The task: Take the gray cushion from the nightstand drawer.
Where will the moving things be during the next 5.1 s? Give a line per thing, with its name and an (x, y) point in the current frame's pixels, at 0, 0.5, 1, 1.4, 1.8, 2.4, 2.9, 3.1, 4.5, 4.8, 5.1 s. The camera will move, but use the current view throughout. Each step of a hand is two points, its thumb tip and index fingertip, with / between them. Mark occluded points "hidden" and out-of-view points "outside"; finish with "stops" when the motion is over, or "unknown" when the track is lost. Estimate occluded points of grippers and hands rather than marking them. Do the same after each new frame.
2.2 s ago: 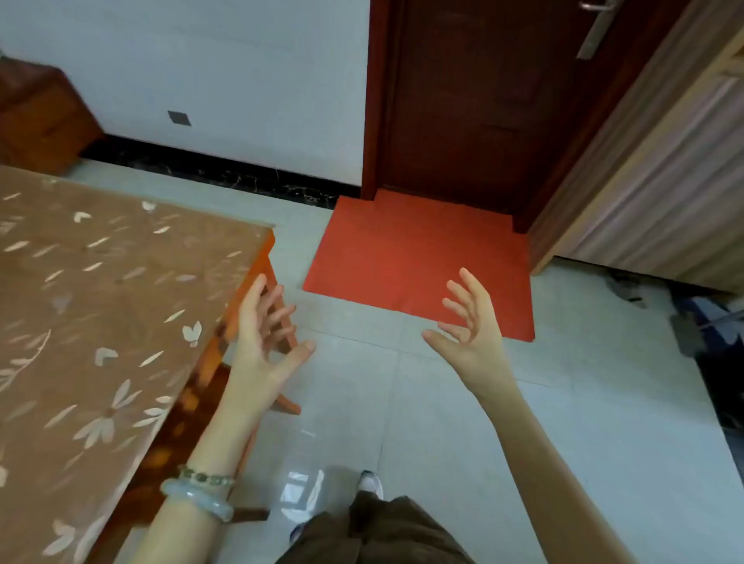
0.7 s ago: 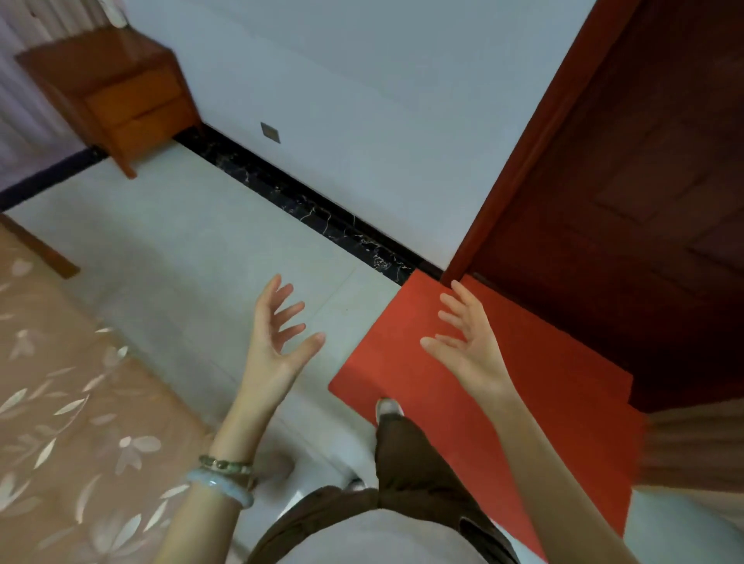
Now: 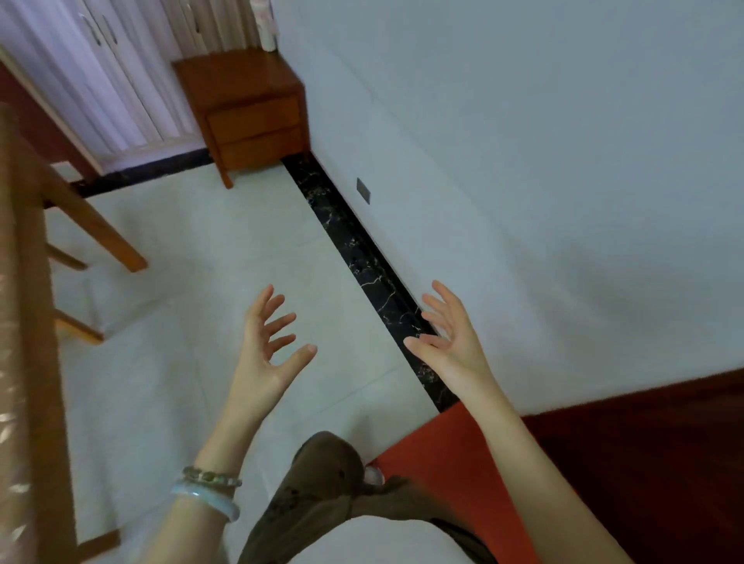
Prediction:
left hand: (316, 346)/(275, 284) (273, 170)/(236, 136) (245, 80)/(220, 50) (237, 26)/(211, 4) outside outside (224, 44)/(207, 37) (232, 75)/(217, 72) (247, 140)/(253, 141) (250, 147)/(254, 148) (252, 151)/(260, 153)
right hand: (405, 342)/(431, 284) (342, 167)/(356, 129) (305, 74)/(316, 46) (282, 13)/outside outside outside (253, 40)/(255, 28) (261, 72)/(264, 60) (277, 131)/(277, 139) (280, 134)/(277, 143) (286, 145)/(283, 151)

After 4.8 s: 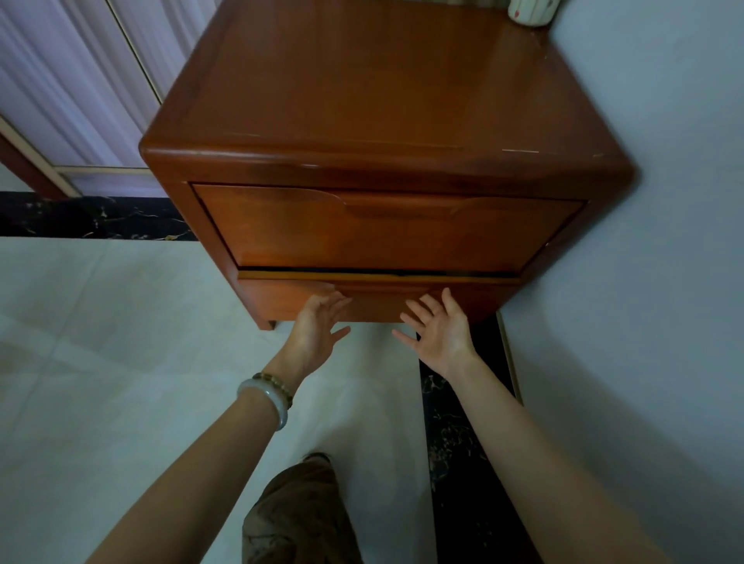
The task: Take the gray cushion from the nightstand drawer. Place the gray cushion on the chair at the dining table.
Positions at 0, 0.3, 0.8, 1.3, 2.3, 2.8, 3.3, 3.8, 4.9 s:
wooden nightstand drawer: (378, 297) (378, 324) (379, 366) (381, 391) (374, 397) stops
left hand: (330, 299)/(345, 293) (325, 327)/(350, 330) (318, 377)/(347, 383) (310, 395)/(347, 416) (302, 304)/(297, 318) (302, 315)/(298, 316) (243, 307)/(239, 318) unknown
right hand: (442, 290)/(421, 296) (446, 335)/(426, 333) (449, 382)/(427, 380) (444, 408)/(426, 411) (449, 332)/(448, 335) (452, 314)/(457, 306) (503, 295)/(499, 291) unknown

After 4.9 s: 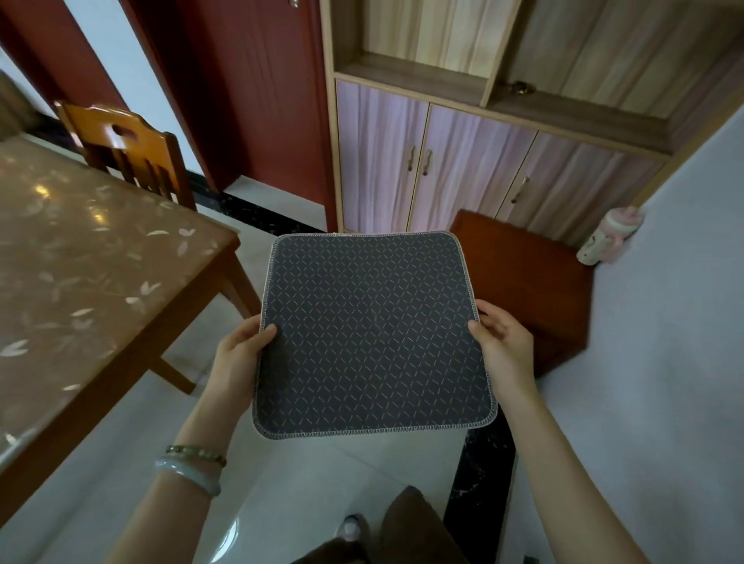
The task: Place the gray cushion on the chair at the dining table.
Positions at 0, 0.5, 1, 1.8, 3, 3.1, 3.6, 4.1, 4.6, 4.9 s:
gray diamond-patterned cushion: (372, 330) (334, 246) (318, 170) (250, 94) (153, 69) (135, 69) (50, 96) (32, 156) (56, 226) (67, 233)
left hand: (270, 330)/(285, 319) (253, 248)/(262, 242) (254, 173)/(258, 166) (195, 93)/(197, 96) (120, 70)/(117, 69) (102, 71)/(99, 66) (40, 103)/(28, 98) (51, 153)/(43, 159) (78, 220)/(81, 236) (92, 228)/(95, 238)
right hand: (471, 323)/(470, 301) (409, 223)/(404, 206) (376, 144)/(372, 133) (289, 64)/(285, 56) (170, 34)/(162, 31) (150, 34)/(140, 29) (33, 51)/(16, 39) outside (0, 185)/outside (19, 192)/(11, 202)

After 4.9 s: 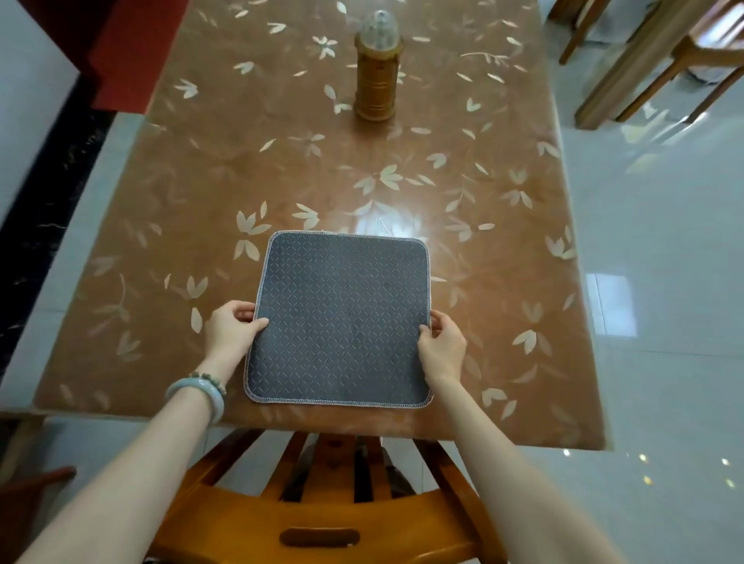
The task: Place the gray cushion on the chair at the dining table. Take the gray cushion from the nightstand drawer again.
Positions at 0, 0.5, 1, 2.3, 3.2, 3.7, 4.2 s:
gray diamond-patterned cushion: (342, 316) (340, 328) stops
left hand: (267, 320)/(256, 310) (262, 330)/(253, 321) (326, 264)/(324, 232) (292, 362)/(268, 326) (324, 377)/(314, 344) outside outside
right hand: (424, 327)/(428, 313) (422, 342)/(428, 326) (344, 267)/(349, 247) (391, 362)/(417, 333) (327, 353)/(342, 322) outside outside

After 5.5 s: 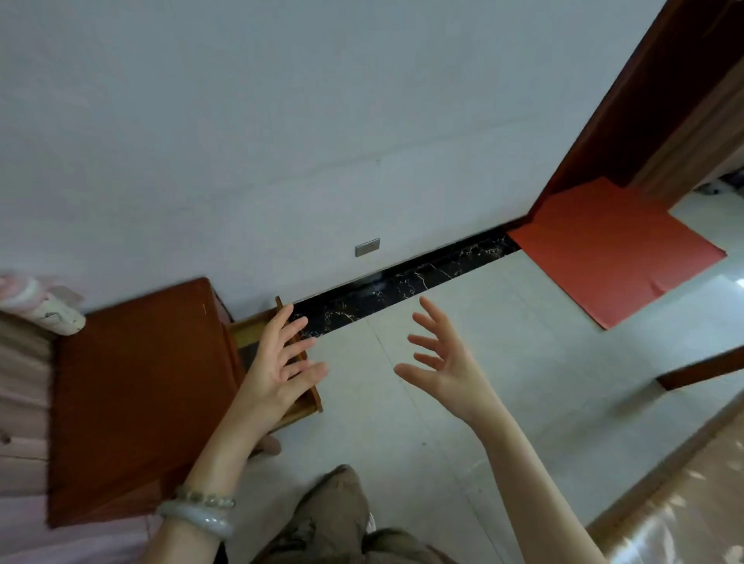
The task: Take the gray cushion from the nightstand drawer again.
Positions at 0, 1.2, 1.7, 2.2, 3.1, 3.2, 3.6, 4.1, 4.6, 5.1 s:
gray square cushion: (251, 357) (251, 357) (251, 357) (251, 357) (251, 357) (251, 357) (251, 357) (270, 373) (272, 371) (293, 329)
left hand: (329, 366)/(296, 302) (267, 200)/(216, 199) (316, 211)/(282, 229) (299, 239)/(275, 262) (285, 352)/(268, 375) (283, 356)/(264, 377) (279, 366)/(263, 388) (278, 384)/(267, 411) (273, 406)/(273, 414) (299, 367)/(296, 369)
right hand: (393, 365)/(419, 296) (285, 182)/(259, 150) (312, 170)/(275, 162) (285, 209)/(249, 208) (274, 318)/(252, 317) (273, 323)/(252, 323) (267, 335)/(249, 336) (259, 342)/(250, 342) (255, 341)/(254, 339) (264, 301)/(264, 300)

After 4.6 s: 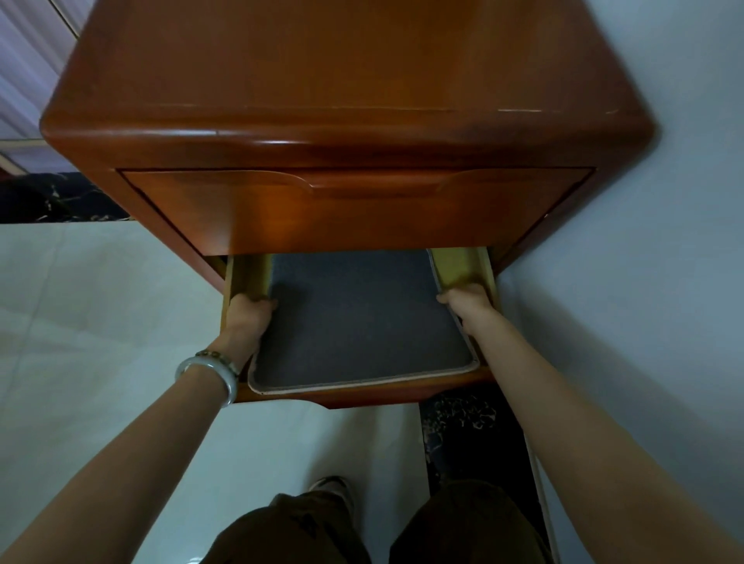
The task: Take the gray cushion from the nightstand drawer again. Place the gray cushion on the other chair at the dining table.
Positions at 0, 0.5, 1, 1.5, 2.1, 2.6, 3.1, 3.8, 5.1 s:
gray square cushion: (358, 320) (383, 393) hidden hidden hidden hidden hidden hidden hidden
left hand: (274, 300)/(265, 298) (189, 358)/(206, 351) unknown
right hand: (437, 297)/(444, 299) (530, 305)/(532, 304) unknown

